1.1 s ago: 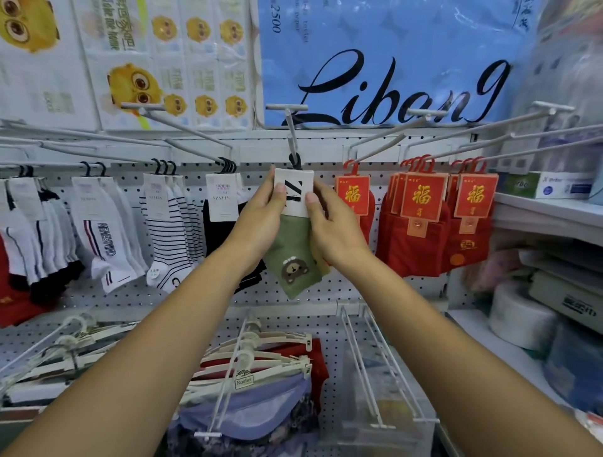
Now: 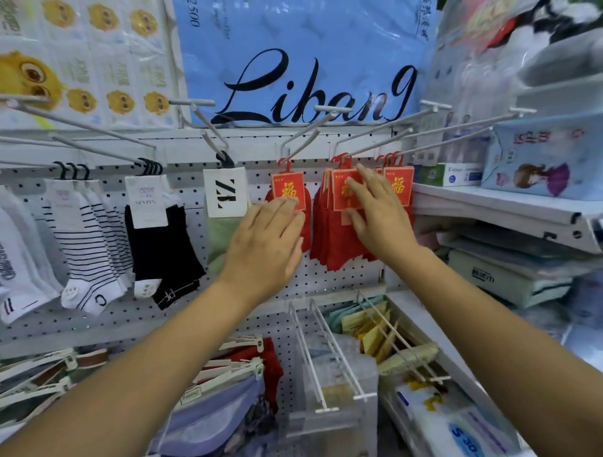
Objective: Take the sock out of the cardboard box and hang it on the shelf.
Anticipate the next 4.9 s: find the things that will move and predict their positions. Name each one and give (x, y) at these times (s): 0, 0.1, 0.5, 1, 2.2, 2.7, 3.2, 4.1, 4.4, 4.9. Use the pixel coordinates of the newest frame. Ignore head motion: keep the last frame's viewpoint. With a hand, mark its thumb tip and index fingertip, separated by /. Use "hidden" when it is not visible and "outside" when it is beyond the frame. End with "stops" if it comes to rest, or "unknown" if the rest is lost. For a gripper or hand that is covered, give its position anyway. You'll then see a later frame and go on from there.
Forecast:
left hand: (297, 236)/(295, 211) (303, 237)/(301, 212) (289, 232)/(285, 210) (212, 236)/(212, 224) (26, 210)/(18, 210) outside outside outside outside outside
right hand: (351, 210)/(351, 178) (367, 206)/(374, 176) (377, 202)/(387, 181) (279, 219)/(283, 205) (116, 192)/(133, 188) (57, 204)/(77, 192) outside outside outside outside

